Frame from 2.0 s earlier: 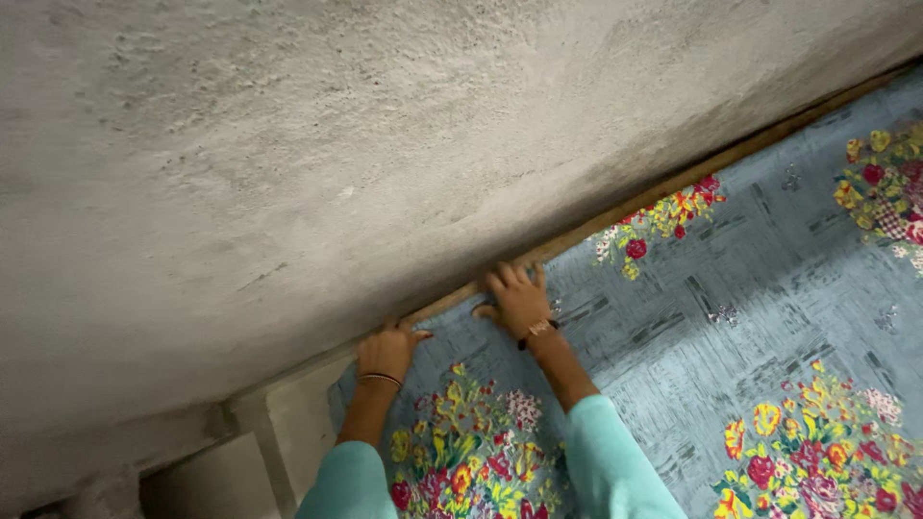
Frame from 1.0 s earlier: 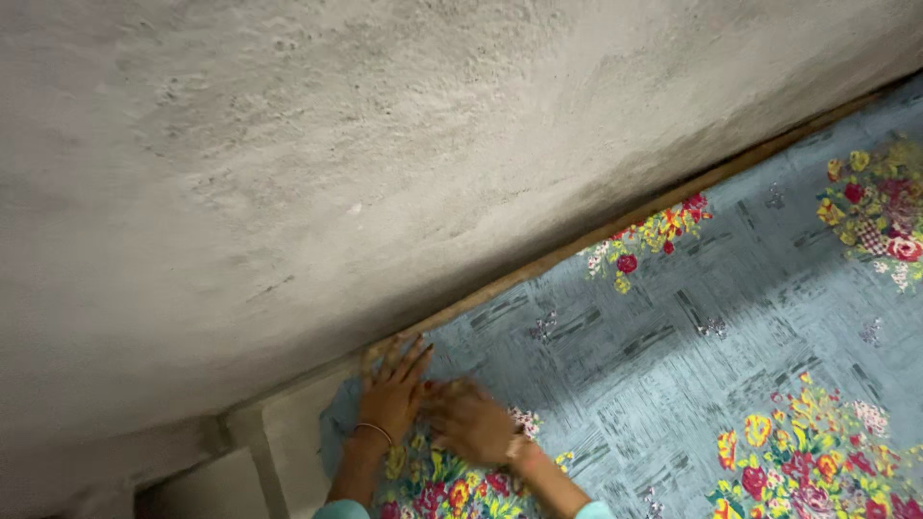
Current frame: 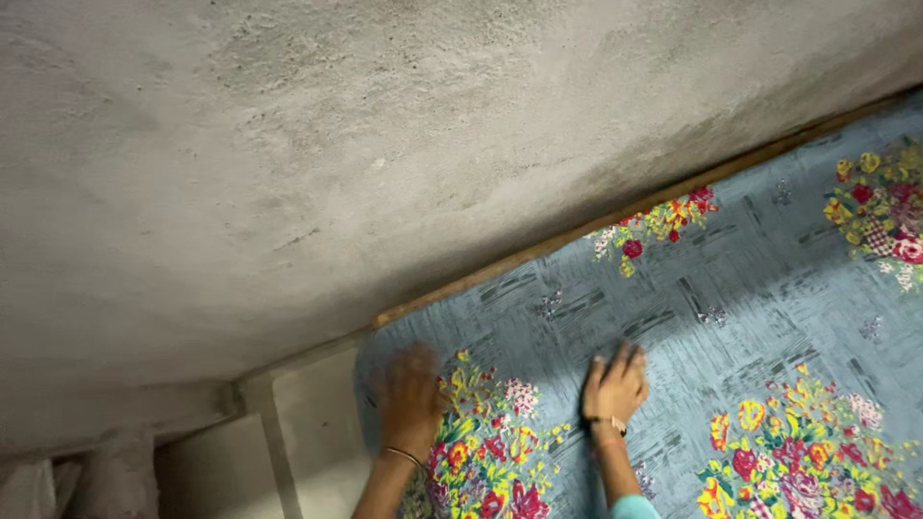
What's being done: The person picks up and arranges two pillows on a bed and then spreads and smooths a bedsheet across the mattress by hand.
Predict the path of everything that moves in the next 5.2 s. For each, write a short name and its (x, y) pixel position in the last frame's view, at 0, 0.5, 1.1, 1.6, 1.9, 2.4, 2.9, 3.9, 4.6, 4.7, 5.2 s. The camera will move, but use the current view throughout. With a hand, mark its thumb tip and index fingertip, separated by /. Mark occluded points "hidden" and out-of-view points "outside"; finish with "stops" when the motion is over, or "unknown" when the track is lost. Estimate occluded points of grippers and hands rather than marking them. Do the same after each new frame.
blue floral bedsheet: (796, 454) (800, 472) (802, 486) (804, 510) outside outside outside outside outside outside outside
left hand: (445, 396)/(429, 354) (443, 408)/(448, 370) (460, 453)/(459, 404) outside outside outside outside outside outside outside outside
right hand: (597, 356)/(627, 338) (428, 500)/(411, 466) outside/(446, 507) (635, 486)/(672, 473) outside (530, 506)/(544, 470) outside outside outside outside outside

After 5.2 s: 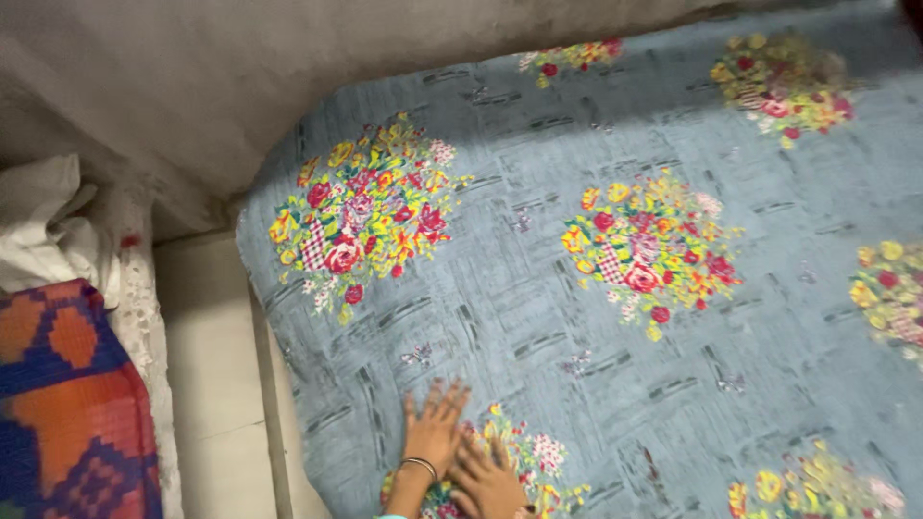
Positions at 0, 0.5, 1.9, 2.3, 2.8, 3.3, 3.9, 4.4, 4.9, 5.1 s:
blue floral bedsheet: (652, 248) (653, 253) (662, 263) (658, 259) (668, 263) (660, 257) (652, 276) (645, 268) stops
left hand: (463, 426)/(463, 387) outside/(483, 485) outside/(536, 504) outside outside outside outside outside outside outside
right hand: (450, 493)/(449, 464) outside/(488, 518) outside/(544, 502) outside outside outside outside outside outside outside

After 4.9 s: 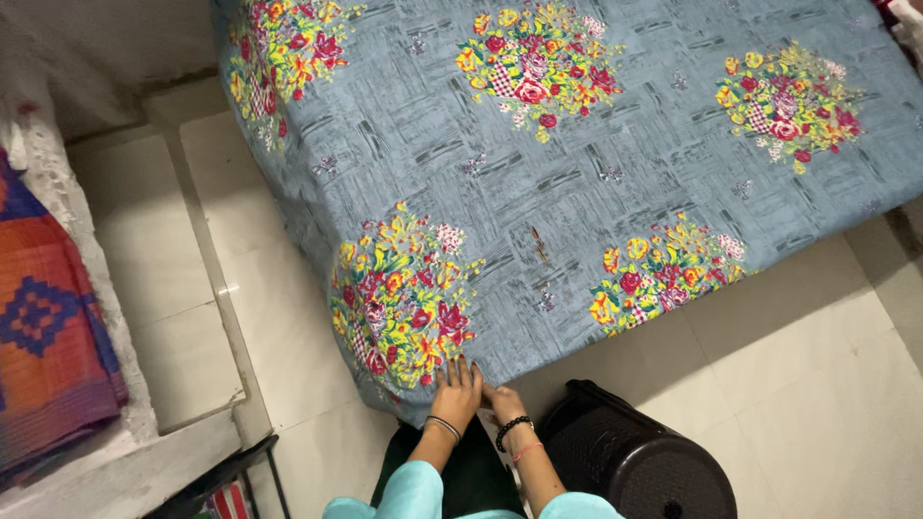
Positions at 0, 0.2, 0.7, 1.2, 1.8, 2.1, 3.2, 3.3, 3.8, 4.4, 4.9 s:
blue floral bedsheet: (539, 69) (541, 70) (558, 73) (547, 69) (560, 67) (560, 69) (556, 67) (563, 68) (554, 69) (536, 84) (575, 75)
left hand: (472, 387)/(472, 362) (473, 388)/(474, 364) (469, 399)/(469, 369) (547, 347)/(536, 312) (571, 281)/(556, 252) (438, 270)/(400, 263) (537, 323)/(509, 301) (506, 340)/(478, 319) (447, 401)/(432, 415) (410, 409)/(401, 407) (488, 367)/(473, 347)
right hand: (486, 379)/(478, 391) (507, 367)/(502, 383) (531, 366)/(541, 381) (548, 374)/(538, 355) (573, 284)/(573, 256) (568, 275)/(567, 249) (573, 267)/(571, 242) (573, 267)/(572, 241) (542, 308)/(543, 280) (483, 405)/(469, 376) (489, 438)/(468, 420)

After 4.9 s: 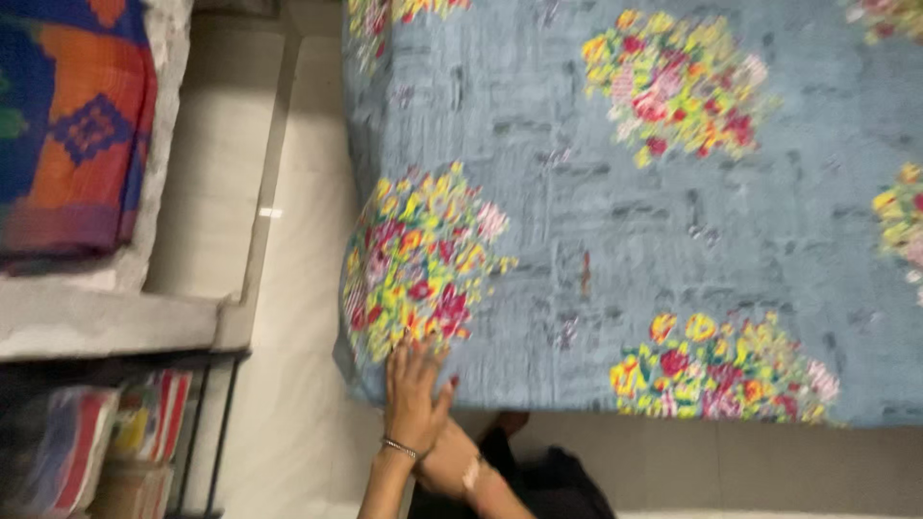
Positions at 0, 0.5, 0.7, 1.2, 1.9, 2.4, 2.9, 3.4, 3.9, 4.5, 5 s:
blue floral bedsheet: (678, 87) (659, 90) (656, 78) (659, 93) (669, 84) (660, 79) (671, 89) (665, 87) (669, 87) (666, 87) (656, 90)
left hand: (442, 380)/(435, 350) (398, 372)/(382, 333) (442, 371)/(430, 329) (436, 367)/(433, 332) (449, 364)/(450, 328) (428, 357)/(411, 321) (557, 349)/(557, 309) (559, 331)/(533, 291) (467, 308)/(422, 277) (548, 367)/(528, 323) (580, 334)/(579, 296)
right hand: (411, 461)/(397, 431) (588, 345)/(615, 320) (547, 346)/(576, 321) (522, 398)/(520, 385) (498, 409)/(489, 383) (535, 383)/(545, 345) (595, 368)/(604, 339) (602, 351)/(614, 325) (603, 351)/(615, 323) (598, 350)/(612, 323) (579, 345)/(592, 319)

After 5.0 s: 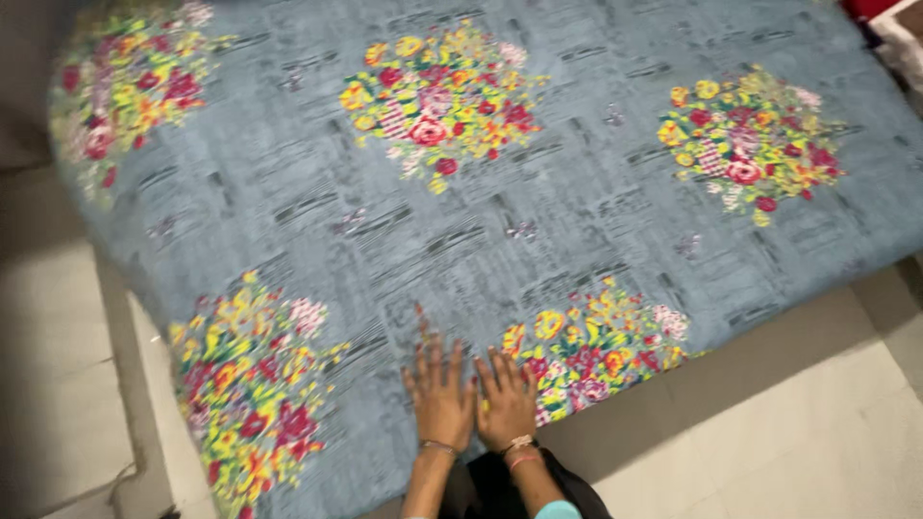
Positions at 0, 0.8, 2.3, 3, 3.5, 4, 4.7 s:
blue floral bedsheet: (441, 104) (452, 83) (451, 71) (463, 63) (497, 58) (493, 69) (460, 88)
left hand: (471, 381)/(456, 343) (497, 328)/(486, 286) (554, 176)/(536, 146) (544, 172)/(527, 142) (537, 181)/(514, 156) (643, 317)/(618, 290) (653, 361)/(635, 364)
right hand: (477, 390)/(479, 357) (492, 348)/(494, 315) (564, 143)/(587, 116) (615, 187)/(629, 152) (741, 242)/(774, 221) (765, 280)/(780, 250) (757, 298)/(760, 301)

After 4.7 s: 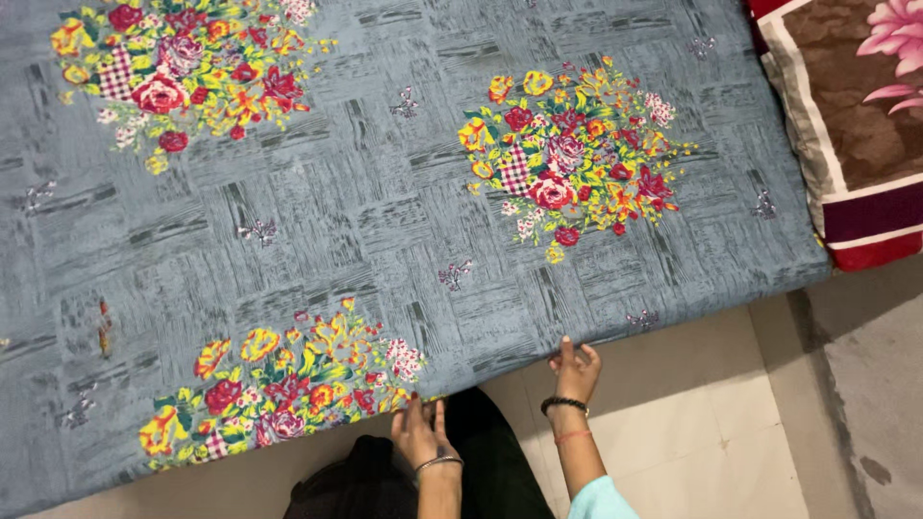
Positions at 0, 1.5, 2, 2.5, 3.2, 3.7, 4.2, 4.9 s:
blue floral bedsheet: (190, 65) (213, 64) (336, 67) (415, 112) (481, 101) (492, 76) (564, 83) (637, 116)
left hand: (415, 399)/(408, 397) (414, 395)/(422, 391) (595, 339)/(595, 340) (578, 340)/(574, 335) (693, 301)/(683, 317) (680, 304)/(689, 324) (768, 287)/(761, 296) (779, 290)/(777, 299)
right hand: (565, 340)/(579, 342) (595, 345)/(613, 337) (722, 292)/(715, 301) (702, 309)/(711, 302) (792, 280)/(786, 284) (786, 294)/(786, 286) (861, 283)/(856, 275) (886, 269)/(889, 260)

